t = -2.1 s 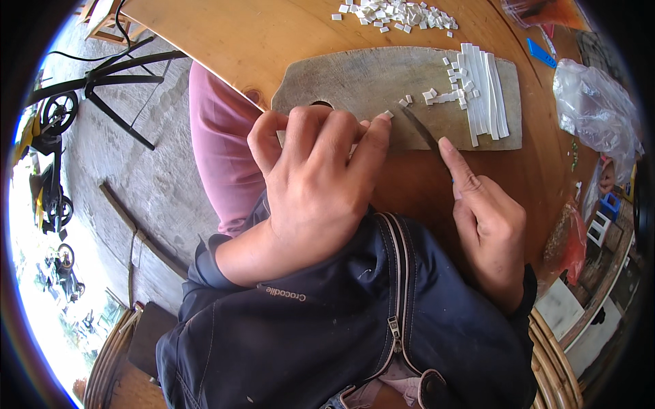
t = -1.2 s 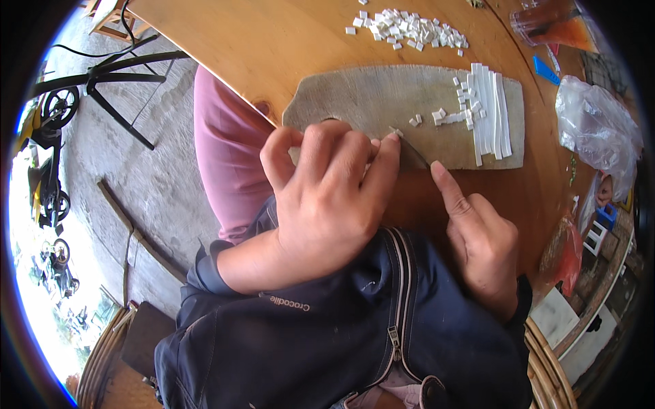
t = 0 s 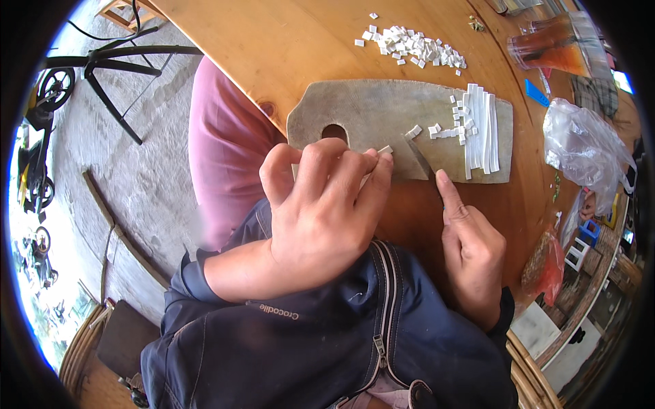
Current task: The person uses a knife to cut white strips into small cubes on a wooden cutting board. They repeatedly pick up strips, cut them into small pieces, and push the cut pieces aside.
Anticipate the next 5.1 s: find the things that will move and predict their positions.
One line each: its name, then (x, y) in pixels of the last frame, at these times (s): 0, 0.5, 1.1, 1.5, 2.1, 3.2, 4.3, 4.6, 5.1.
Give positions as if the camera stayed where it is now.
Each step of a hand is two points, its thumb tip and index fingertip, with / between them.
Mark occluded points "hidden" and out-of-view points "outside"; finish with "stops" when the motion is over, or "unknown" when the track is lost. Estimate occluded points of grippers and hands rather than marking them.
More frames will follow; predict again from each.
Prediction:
knife with blue handle: (433, 177) (418, 187) (419, 187) (413, 190) (415, 185) (460, 175) (523, 171) stops
small white cut pieces: (413, 132) (414, 133) (414, 133) (414, 133) (414, 133) (437, 119) (463, 108) stops
left hand: (360, 196)/(386, 156) (363, 196)/(386, 156) (355, 197)/(377, 162) (357, 195)/(376, 166) (358, 197)/(374, 170) (353, 172)/(374, 156) (448, 91)/(446, 81) (443, 93)/(449, 85) (451, 85)/(453, 75)
right hand: (448, 227)/(440, 173) (437, 237)/(424, 183) (438, 236)/(428, 181) (432, 239)/(419, 184) (438, 239)/(420, 185) (464, 217)/(463, 166) (522, 195)/(530, 154) stops

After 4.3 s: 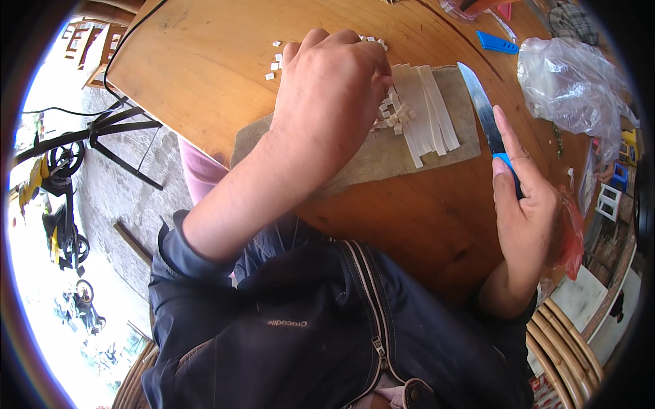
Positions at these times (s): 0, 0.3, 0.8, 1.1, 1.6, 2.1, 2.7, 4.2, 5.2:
knife with blue handle: (494, 138) (492, 139) (494, 138) (478, 145) (417, 148) (430, 157) (407, 164) (406, 169) (398, 176)
long white strip: (406, 128) (403, 125) (406, 120) (401, 94) (279, 145) (324, 152) (353, 139) (352, 140) (347, 146)
left hand: (380, 81)/(375, 71) (376, 85)/(382, 73) (377, 74)/(377, 64) (344, 59)/(339, 47) (230, 144)/(223, 140) (289, 182)/(282, 173) (364, 182)/(358, 133) (351, 187)/(348, 144) (347, 189)/(343, 147)
right hand: (501, 165)/(496, 116) (500, 162)/(497, 113) (499, 165)/(496, 115) (484, 174)/(477, 121) (434, 175)/(413, 128) (444, 187)/(425, 139) (430, 197)/(402, 141) (430, 208)/(401, 153) (426, 213)/(395, 161)

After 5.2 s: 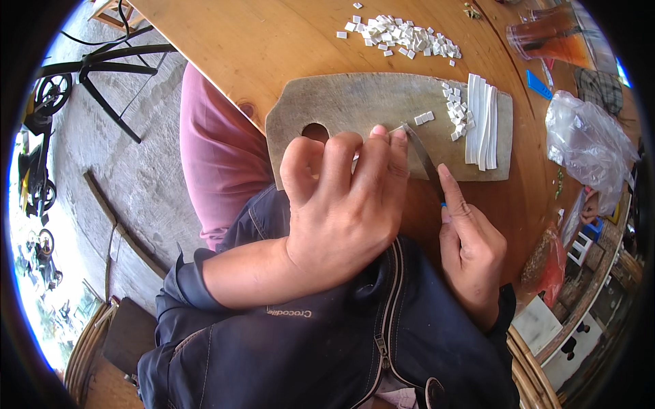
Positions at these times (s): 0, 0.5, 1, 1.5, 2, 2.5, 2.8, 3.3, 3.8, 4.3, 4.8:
knife with blue handle: (435, 180) (432, 172) (430, 179) (433, 175) (426, 181) (434, 173) (424, 181) (427, 174) (416, 184) (429, 174) (412, 184)
long white strip: (389, 136) (386, 134) (386, 137) (384, 138) (379, 140) (373, 144) (371, 144) (370, 144) (370, 145) (367, 145) (364, 148)
left hand: (378, 181)/(396, 136) (376, 180)/(394, 136) (375, 183)/(391, 139) (370, 181)/(387, 142) (367, 183)/(385, 141) (362, 185)/(381, 144) (358, 189)/(379, 143) (358, 186)/(375, 145) (356, 188)/(370, 146) (355, 186)/(370, 149) (353, 192)/(367, 152)
right hand: (448, 222)/(442, 165) (446, 222)/(439, 164) (445, 224)/(438, 166) (450, 222)/(442, 166) (440, 227)/(431, 171) (449, 220)/(440, 167) (445, 223)/(432, 173) (443, 223)/(431, 164) (433, 231)/(422, 173) (445, 220)/(434, 165) (429, 233)/(418, 176)

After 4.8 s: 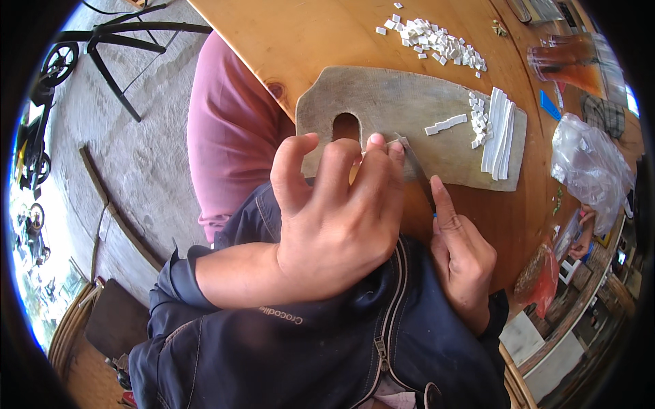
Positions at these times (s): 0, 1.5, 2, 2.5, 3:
knife with blue handle: (427, 186) (441, 177) (444, 178) (442, 183) (436, 177)
left hand: (370, 188)/(391, 149) (391, 156)/(404, 141) (374, 176)/(408, 139) (377, 184)/(405, 143) (374, 183)/(404, 144)
right hand: (437, 236)/(436, 178) (451, 224)/(450, 167) (461, 221)/(453, 169) (453, 228)/(450, 170) (451, 227)/(445, 170)

